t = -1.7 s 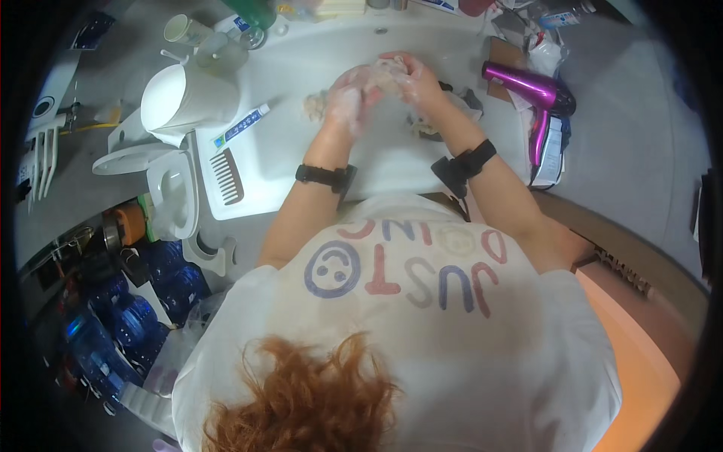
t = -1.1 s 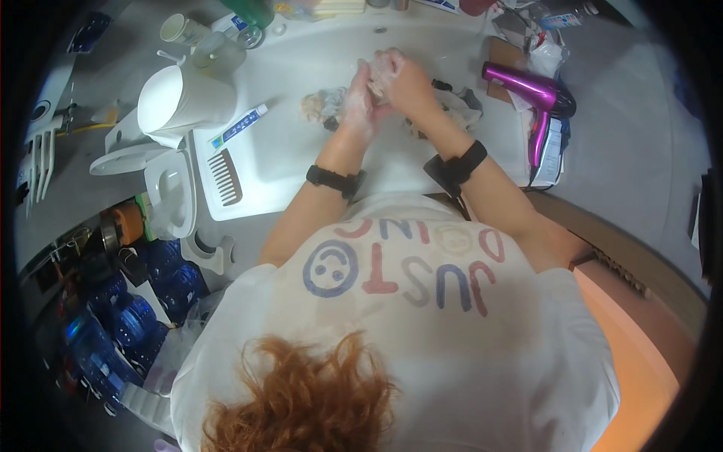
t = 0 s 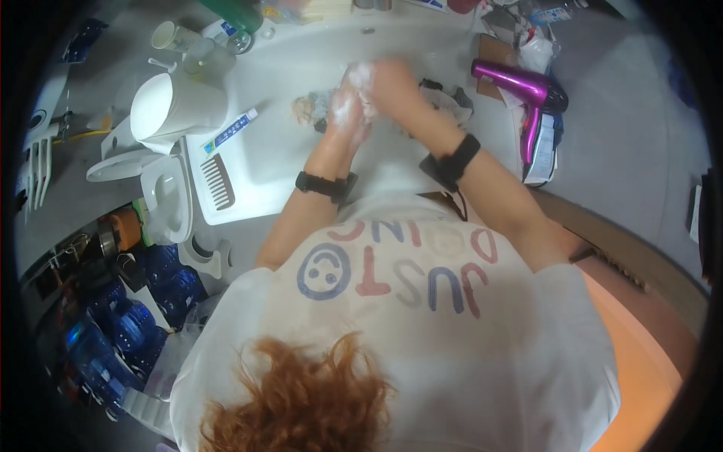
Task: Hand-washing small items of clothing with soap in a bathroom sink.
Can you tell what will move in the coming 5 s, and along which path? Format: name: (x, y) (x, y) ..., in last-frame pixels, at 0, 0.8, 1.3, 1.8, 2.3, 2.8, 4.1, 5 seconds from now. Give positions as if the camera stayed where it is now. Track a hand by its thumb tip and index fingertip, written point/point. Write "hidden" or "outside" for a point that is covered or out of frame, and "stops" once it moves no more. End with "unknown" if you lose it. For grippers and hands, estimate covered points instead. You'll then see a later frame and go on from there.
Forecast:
beige sock: (366, 99) (356, 109) (367, 100) (391, 87) (376, 103) (397, 98) (347, 112) (322, 102)
left hand: (352, 71)/(369, 70) (347, 82)/(366, 77) (361, 75)/(379, 78) (372, 69)/(389, 77) (357, 72)/(377, 78) (372, 78)/(386, 87) (350, 78)/(371, 80) (289, 106)/(291, 108)
right hand: (360, 80)/(364, 77) (351, 105)/(340, 88) (359, 88)/(355, 76) (393, 66)/(392, 62) (363, 98)/(364, 78) (398, 82)/(403, 76) (337, 112)/(333, 108) (345, 120)/(347, 100)

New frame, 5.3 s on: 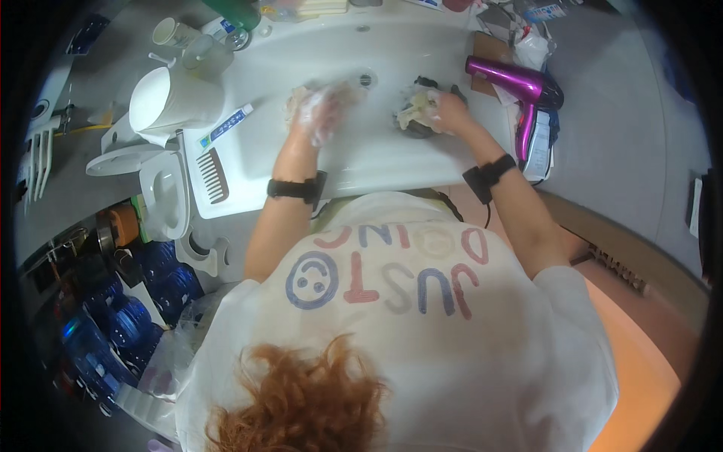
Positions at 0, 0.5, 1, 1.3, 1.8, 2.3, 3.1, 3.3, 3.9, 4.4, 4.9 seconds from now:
yellow-green patterned sock: (418, 107) (397, 96) (400, 81) (384, 81) (358, 93) (301, 112) (299, 133) stops
cream white sock: (445, 117) (445, 117) (445, 117) (445, 117) (445, 117) (399, 97) (354, 101) (367, 93) (365, 76) (360, 85) (356, 80)
blue-gray sock: (339, 96) (380, 84) stops
left hand: (330, 86)/(336, 90) (405, 75)/(426, 79) (384, 69)/(408, 62) (369, 71)/(391, 58) (360, 71)/(363, 77) (312, 86)/(312, 86) (359, 73)/(374, 82) (360, 75)/(372, 85) (330, 71)/(333, 63) (329, 56)/(339, 56) (325, 59)/(334, 59)
right hand: (425, 111)/(429, 103) (396, 96)/(399, 82) (381, 70)/(391, 50) (374, 72)/(382, 52) (409, 105)/(413, 96) (399, 99)/(402, 93) (349, 97)/(357, 87) (363, 84)/(368, 70) (403, 82)/(413, 82) (396, 86)/(397, 78) (375, 98)/(377, 87)

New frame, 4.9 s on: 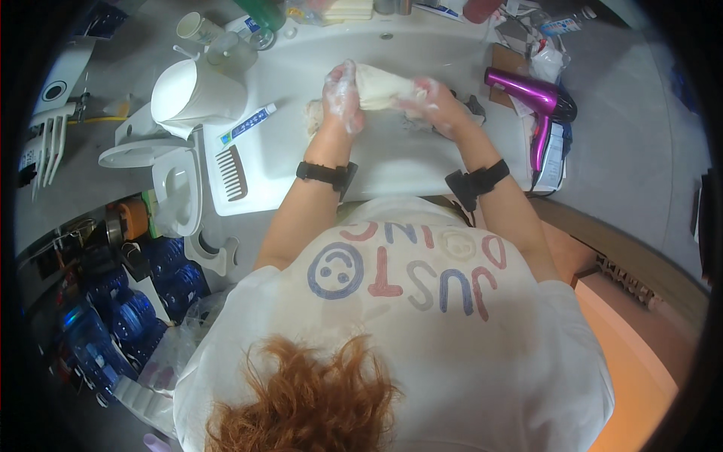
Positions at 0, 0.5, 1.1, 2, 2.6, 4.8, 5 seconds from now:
cream white sock: (381, 87) (374, 106) (386, 100) (396, 93) (384, 107) (389, 87) (366, 112)
left hand: (348, 64)/(356, 64) (376, 80)/(388, 81) (385, 83)/(398, 83) (372, 69)/(390, 74) (386, 83)/(400, 83) (367, 74)/(377, 72) (370, 80)/(379, 79)
right hand: (396, 105)/(398, 95) (364, 103)/(373, 92) (383, 87)/(385, 80) (393, 84)/(399, 74) (382, 107)/(386, 96) (405, 64)/(400, 64) (357, 108)/(361, 94)

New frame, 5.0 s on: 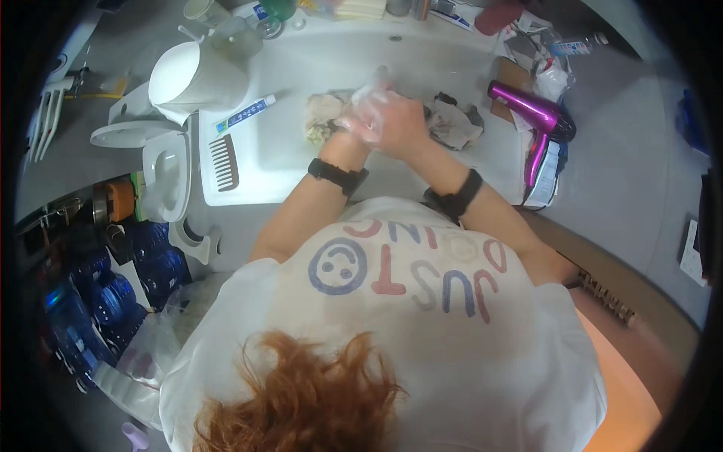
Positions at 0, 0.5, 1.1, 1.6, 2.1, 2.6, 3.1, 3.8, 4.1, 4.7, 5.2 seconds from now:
cream white sock: (372, 112) (385, 96) (378, 75) (382, 106) (383, 93) (390, 83) (401, 80) (385, 95) (375, 104) stops
left hand: (379, 81)/(388, 80) (386, 91)/(391, 93) (341, 53)/(342, 57) (379, 76)/(393, 86) (385, 74)/(400, 83) (361, 84)/(365, 73) (388, 73)/(395, 56) (381, 74)/(397, 80) (373, 78)/(386, 78) (368, 73)/(386, 79) (379, 80)/(396, 80)
right hand: (364, 107)/(370, 94) (382, 102)/(375, 86) (417, 95)/(415, 83) (372, 103)/(371, 91) (380, 78)/(385, 79) (441, 80)/(446, 79) (416, 78)/(416, 75) (374, 84)/(377, 81) (369, 93)/(358, 76) (375, 101)/(378, 93) (375, 101)/(365, 86)

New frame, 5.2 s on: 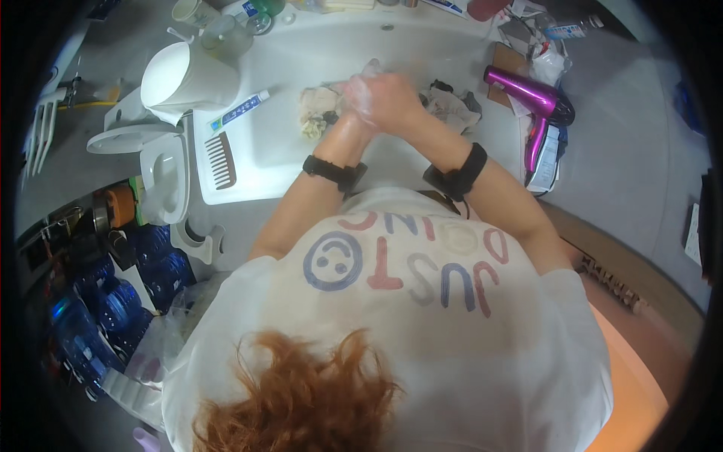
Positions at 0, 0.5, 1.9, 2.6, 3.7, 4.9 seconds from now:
cream white sock: (365, 94) (382, 82) (347, 102) (342, 91) (314, 104) (314, 104)
blue-gray sock: (405, 97) (405, 97) (405, 97) (400, 87) (347, 101) (395, 76)
left hand: (367, 70)/(384, 68) (359, 52)/(382, 59) (338, 87)/(351, 90) (337, 83)/(323, 80) (362, 64)/(375, 68) (382, 55)/(389, 62)
right hand: (364, 92)/(353, 77) (400, 49)/(399, 48) (341, 106)/(339, 91) (405, 91)/(409, 79) (356, 82)/(363, 71) (403, 53)/(411, 51)

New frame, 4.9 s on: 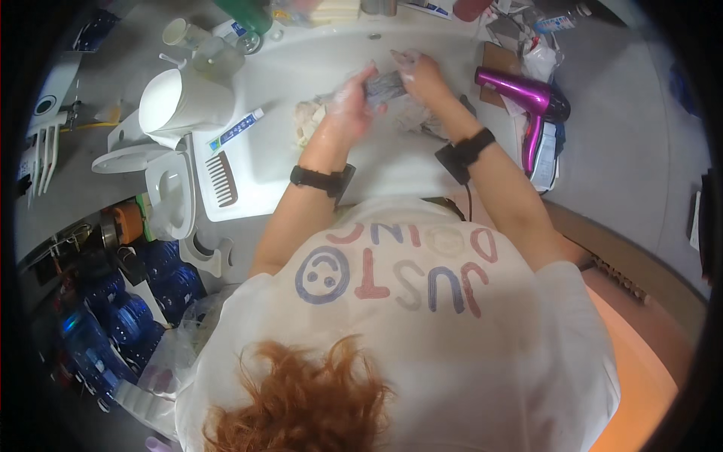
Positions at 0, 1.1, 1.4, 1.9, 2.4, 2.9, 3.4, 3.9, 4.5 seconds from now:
blue-gray sock: (385, 87) (361, 95) (360, 90) (365, 92) (374, 80) (378, 105) (382, 94) (397, 105) (396, 109)
left hand: (370, 67)/(379, 73) (359, 82)/(376, 83) (352, 82)/(368, 83) (305, 75)/(312, 73) (377, 81)/(380, 73) (363, 70)/(369, 67) (374, 76)/(378, 74) (387, 71)/(401, 70) (380, 78)/(399, 83)
right hand: (393, 63)/(401, 60) (358, 102)/(352, 81) (353, 91)/(355, 78) (396, 68)/(390, 73) (397, 71)/(390, 62) (407, 67)/(399, 68) (396, 72)/(392, 74) (385, 78)/(391, 66) (389, 83)/(383, 65)

